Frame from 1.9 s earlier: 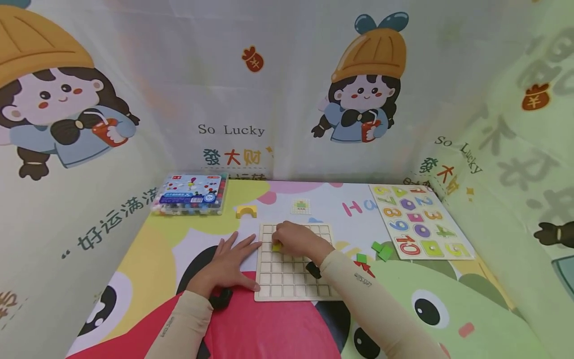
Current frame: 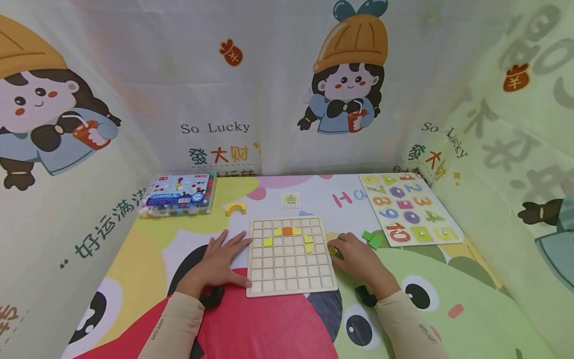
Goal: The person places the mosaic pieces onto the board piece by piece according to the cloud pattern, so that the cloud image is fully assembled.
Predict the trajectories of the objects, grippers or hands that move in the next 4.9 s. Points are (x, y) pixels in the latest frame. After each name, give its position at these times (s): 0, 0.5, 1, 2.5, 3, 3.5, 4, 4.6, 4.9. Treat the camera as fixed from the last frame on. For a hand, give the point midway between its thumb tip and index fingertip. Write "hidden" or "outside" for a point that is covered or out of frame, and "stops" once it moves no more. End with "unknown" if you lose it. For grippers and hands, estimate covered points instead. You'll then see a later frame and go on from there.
yellow quarter-circle mosaic tile: (334, 252) (334, 253) (335, 253) (331, 252) (325, 253) (300, 252) (276, 256) (265, 258) (265, 258)
right hand: (332, 255) (333, 257) (333, 257) (329, 260) (322, 261) (300, 258) (277, 263) (265, 264) (264, 264)

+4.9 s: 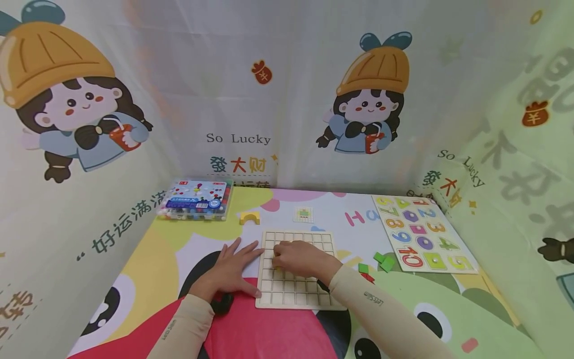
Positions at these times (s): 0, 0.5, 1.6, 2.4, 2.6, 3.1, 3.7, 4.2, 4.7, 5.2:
right hand: (275, 273) (276, 274) (276, 271) (276, 270) (276, 270) (296, 266) (342, 271) (363, 272) stops

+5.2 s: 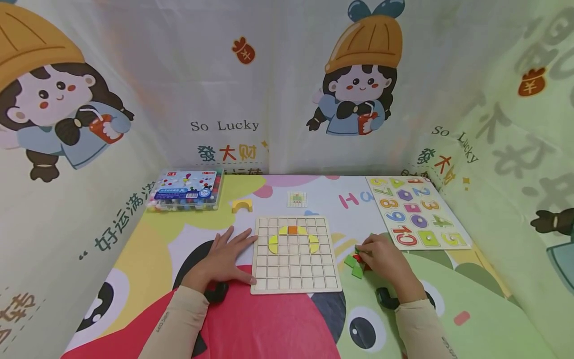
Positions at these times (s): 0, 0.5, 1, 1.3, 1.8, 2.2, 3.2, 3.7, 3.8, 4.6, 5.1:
green square mosaic tile: (359, 249) (361, 248) (346, 237) (313, 231) (285, 239) stops
right hand: (359, 255) (362, 254) (346, 241) (313, 236) (286, 243) (282, 244) (284, 248) (323, 248) (333, 246) (347, 263) (349, 258)

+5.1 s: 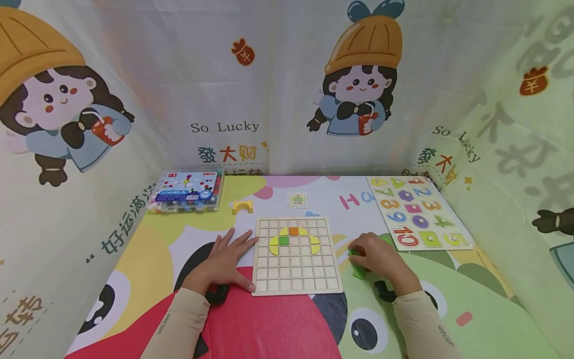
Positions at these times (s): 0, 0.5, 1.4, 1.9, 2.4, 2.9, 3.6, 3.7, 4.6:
green square mosaic tile: (353, 253) (352, 250) (306, 239) (294, 240) stops
right hand: (350, 259) (350, 255) (302, 244) (291, 246) (291, 247) (297, 250) (349, 259) (353, 261) (358, 272)

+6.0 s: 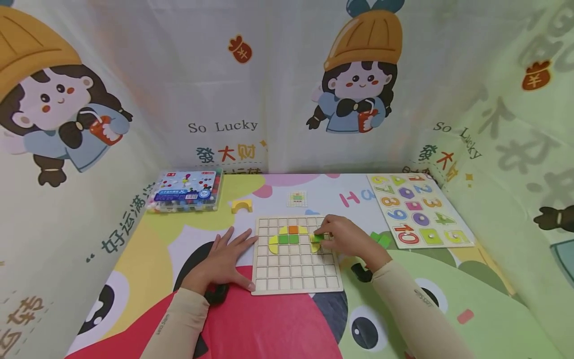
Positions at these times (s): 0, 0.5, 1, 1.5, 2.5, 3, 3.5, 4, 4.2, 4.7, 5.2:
green square mosaic tile: (317, 238) (304, 239) stops
green square mosaic tile: (375, 236) (375, 236) (375, 236) (375, 236) (375, 243) (376, 238) (376, 240) (360, 240) (345, 243) (297, 252) (285, 251)
right hand: (318, 241) (303, 243) (301, 244) (306, 246) (365, 245) (375, 241) (374, 245) (362, 244) (347, 247) (299, 257) (284, 255)

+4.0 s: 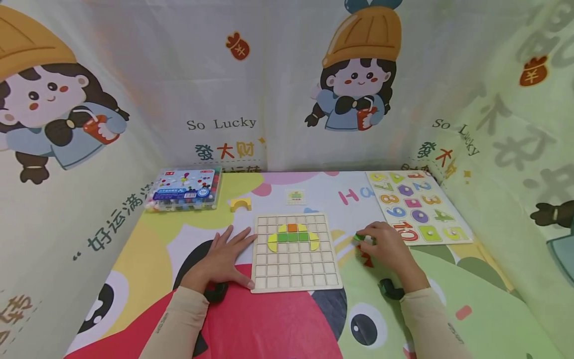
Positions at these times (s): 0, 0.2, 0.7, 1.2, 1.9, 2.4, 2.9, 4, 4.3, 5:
green square mosaic tile: (359, 237) (344, 240) (296, 250) (284, 249) stops
green square mosaic tile: (382, 241) (382, 241) (382, 241) (382, 241) (382, 241) (382, 241) (382, 241) (383, 241) (383, 242) (356, 242)
right hand: (361, 242) (346, 244) (298, 255) (283, 253) (282, 253) (288, 259) (336, 254) (382, 246) (384, 249) (358, 244)

